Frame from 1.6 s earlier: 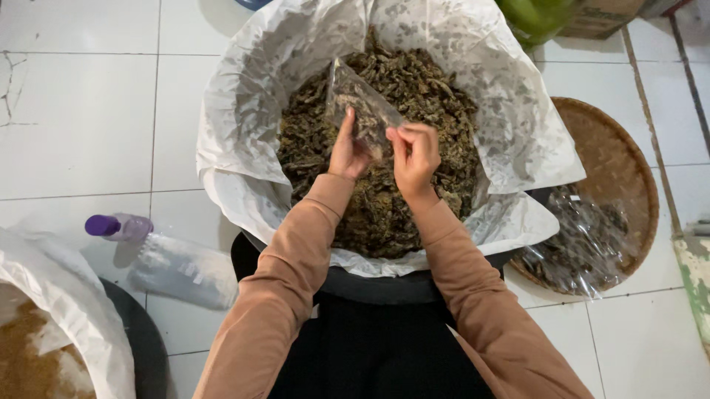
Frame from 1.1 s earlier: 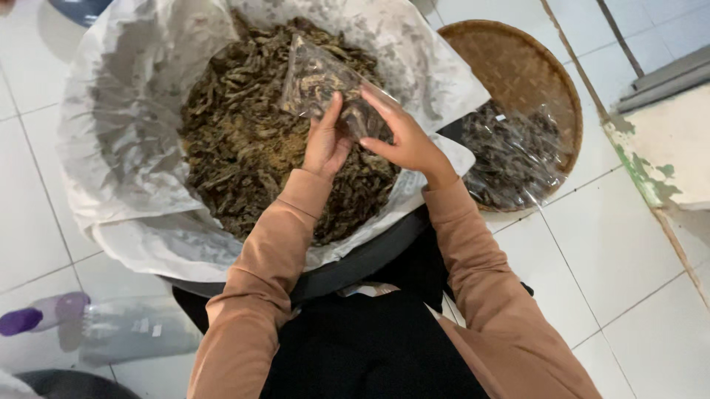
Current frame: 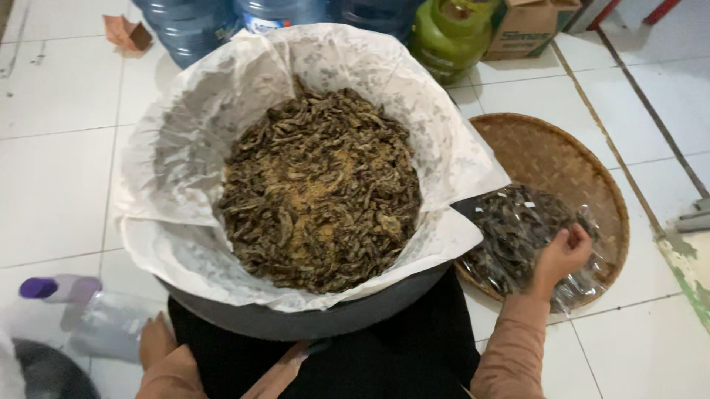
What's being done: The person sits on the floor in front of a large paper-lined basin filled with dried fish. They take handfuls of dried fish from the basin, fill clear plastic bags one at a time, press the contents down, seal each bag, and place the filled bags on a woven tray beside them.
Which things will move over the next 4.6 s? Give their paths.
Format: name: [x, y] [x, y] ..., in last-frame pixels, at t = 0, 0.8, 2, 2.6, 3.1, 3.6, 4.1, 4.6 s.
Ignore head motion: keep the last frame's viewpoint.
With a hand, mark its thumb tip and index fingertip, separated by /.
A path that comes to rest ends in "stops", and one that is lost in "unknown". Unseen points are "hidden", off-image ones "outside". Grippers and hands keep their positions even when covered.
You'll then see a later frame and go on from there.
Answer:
clear plastic bag: [117, 325] [133, 274] [280, 135] [356, 144] [273, 171] [266, 163] [275, 164] [266, 163]
left hand: [171, 320]/[165, 303] [108, 309]/[132, 307] [304, 169]/[289, 139] [345, 195]/[345, 162] [263, 156]/[260, 138] [205, 159]/[231, 156] [221, 158]/[248, 161] [206, 159]/[238, 154]
right hand: [567, 223]/[580, 218] [337, 155]/[333, 147] [309, 171]/[299, 143] [354, 137]/[373, 109] [269, 200]/[258, 171] [378, 159]/[402, 161] [377, 143]/[399, 137] [363, 149]/[365, 158]

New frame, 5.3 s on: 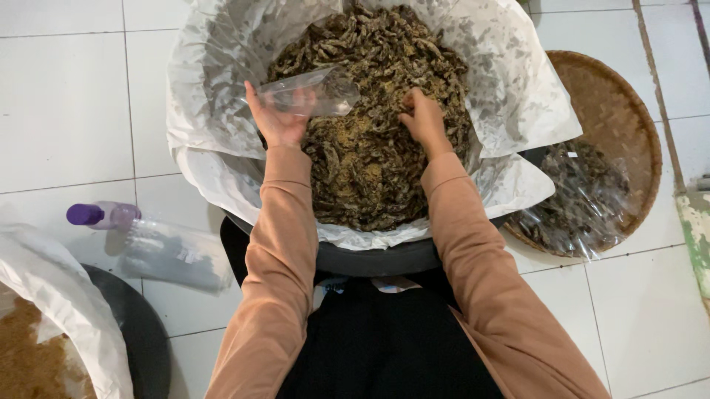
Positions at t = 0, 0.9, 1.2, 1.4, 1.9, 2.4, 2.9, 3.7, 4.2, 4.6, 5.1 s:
left hand: [244, 79]/[271, 80] [248, 76]/[269, 76] [249, 78]/[270, 79] [249, 78]/[272, 79] [250, 77]/[274, 76] [253, 72]/[279, 73] stops
right hand: [399, 112]/[406, 99] [397, 117]/[398, 106] [388, 108]/[396, 101] [397, 107]/[407, 89] [374, 122]/[369, 109] [382, 110]/[391, 99] [396, 100]/[384, 96] [374, 110]/[390, 81] [364, 106]/[373, 78] [381, 95]/[390, 86] [382, 96]/[386, 89]

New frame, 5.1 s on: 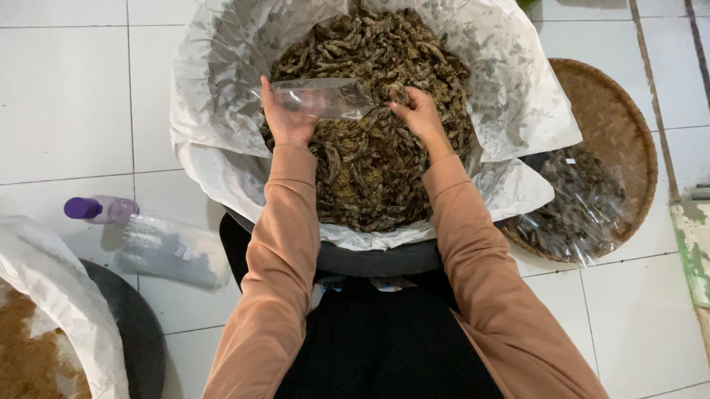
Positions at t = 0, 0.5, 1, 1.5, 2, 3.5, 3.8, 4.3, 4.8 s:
clear plastic bag: [317, 99] [319, 99] [319, 99] [317, 91] [336, 92] [348, 103] [352, 103] [307, 70] [325, 77]
handful of dried fish: [399, 96] [429, 85] [424, 84] [408, 113] [422, 69] [405, 98] [405, 89] hidden hidden
left hand: [260, 74]/[284, 76] [260, 72]/[286, 71] [262, 71]/[284, 71] [260, 75]/[295, 73] [280, 84]/[309, 84] [295, 86]/[325, 85] [308, 87]/[326, 90] [249, 94]/[280, 74] [268, 90]/[301, 79]
right hand: [385, 98]/[388, 91] [412, 86]/[410, 73] [410, 82]/[406, 77] [390, 127]/[403, 102] [416, 69]/[421, 65] [406, 106]/[410, 87] [393, 98]/[397, 82] [360, 197]/[347, 136] [357, 184]/[357, 145]

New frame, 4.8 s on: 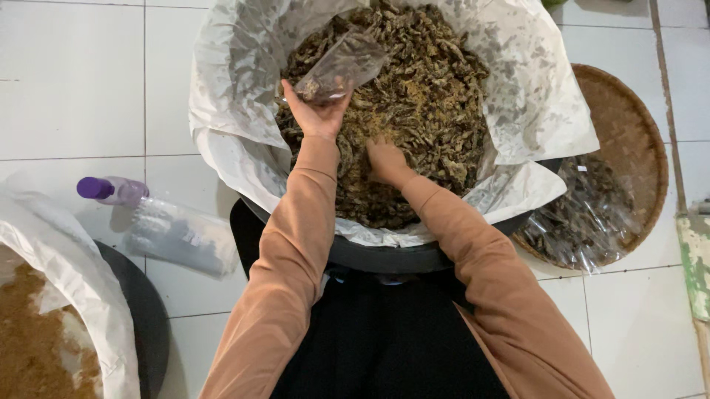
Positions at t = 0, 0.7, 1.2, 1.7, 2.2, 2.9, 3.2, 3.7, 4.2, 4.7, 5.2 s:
clear plastic bag: [339, 69] [350, 84] [365, 96] [344, 73] [334, 74] [344, 73] [343, 67] [334, 75] [349, 67] [358, 75] [348, 79]
handful of dried fish: [377, 139] [415, 84] hidden hidden hidden hidden hidden hidden hidden hidden hidden
left hand: [281, 79]/[314, 69] [296, 73]/[327, 85] [333, 75]/[348, 67] [295, 66]/[320, 52] [284, 72]/[302, 55] [311, 65]/[326, 52] [306, 69]/[330, 51] [288, 73]/[322, 50] [321, 64]/[341, 52] [321, 67]/[337, 62] [305, 75]/[321, 65]
right hand: [364, 179]/[366, 139] [417, 105]/[429, 78] [394, 110]/[390, 88] [370, 113]/[371, 96] [384, 114]/[374, 111] [381, 114]/[384, 105] [386, 93]/[392, 77] [383, 107]/[383, 106] [370, 110]/[362, 87] [398, 91]/[394, 84] [395, 91]/[397, 67]

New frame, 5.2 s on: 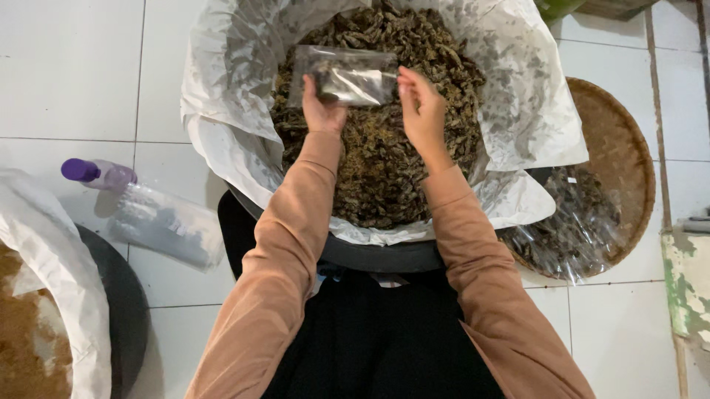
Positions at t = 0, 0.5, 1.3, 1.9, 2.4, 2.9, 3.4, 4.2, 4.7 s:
clear plastic bag: [346, 78] [331, 67] [323, 65] [344, 79] [366, 88] [421, 91] [566, 203] hidden hidden
clear plastic bag: hidden hidden hidden hidden hidden hidden hidden [155, 216] [214, 95]
left hand: [303, 72]/[320, 63] [279, 71]/[301, 62] [272, 71]/[295, 57] [301, 77]/[320, 68] [338, 79]/[362, 74] [381, 91]/[400, 89] [137, 194]/[124, 187] [193, 228]/[187, 222] [184, 121]/[198, 121]
right hand: [392, 93]/[395, 69] [355, 138]/[348, 123] [400, 158]/[399, 107] [431, 96]/[438, 80] [388, 110]/[377, 88] [419, 141]/[436, 95] [563, 174]/[578, 161] [600, 165]/[609, 152] [416, 157]/[408, 143]

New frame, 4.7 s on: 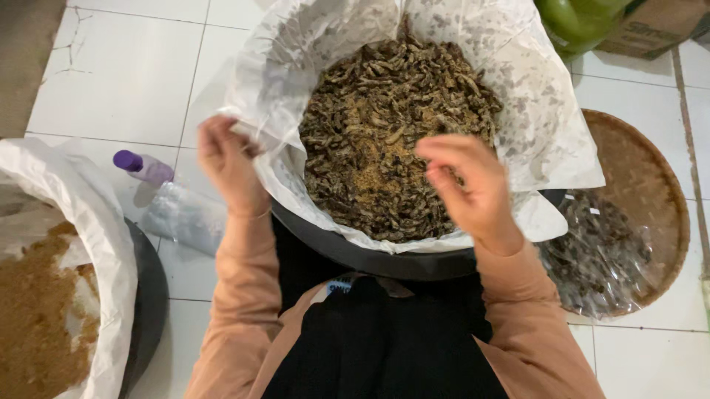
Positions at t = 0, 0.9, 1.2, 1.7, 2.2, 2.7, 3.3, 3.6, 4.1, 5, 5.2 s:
clear plastic bag: [250, 105] [448, 94] [479, 140] [351, 92] [365, 99] [360, 93] [356, 91] [365, 95] [371, 90] [332, 88] [340, 86]
handful of dried fish: hidden hidden hidden hidden hidden hidden [437, 78] [416, 59] [404, 57] hidden hidden
left hand: [221, 126]/[233, 127] [431, 177]/[449, 139] [442, 216]/[475, 188] [355, 79]/[341, 15] [289, 66]/[321, 55] [304, 90]/[333, 88] [301, 95]/[328, 90] [307, 92]/[340, 81] [316, 93]/[348, 95] [280, 94]/[312, 76] [285, 98]/[315, 81]
right hand: [426, 167]/[418, 152] [450, 139]/[470, 103] [485, 129]/[511, 99] [338, 120]/[338, 74] [309, 140]/[293, 119] [337, 213]/[325, 203] [442, 101]/[448, 62] [431, 69]/[428, 54] [399, 61]/[398, 54] [356, 200]/[333, 149] [363, 201]/[346, 180]

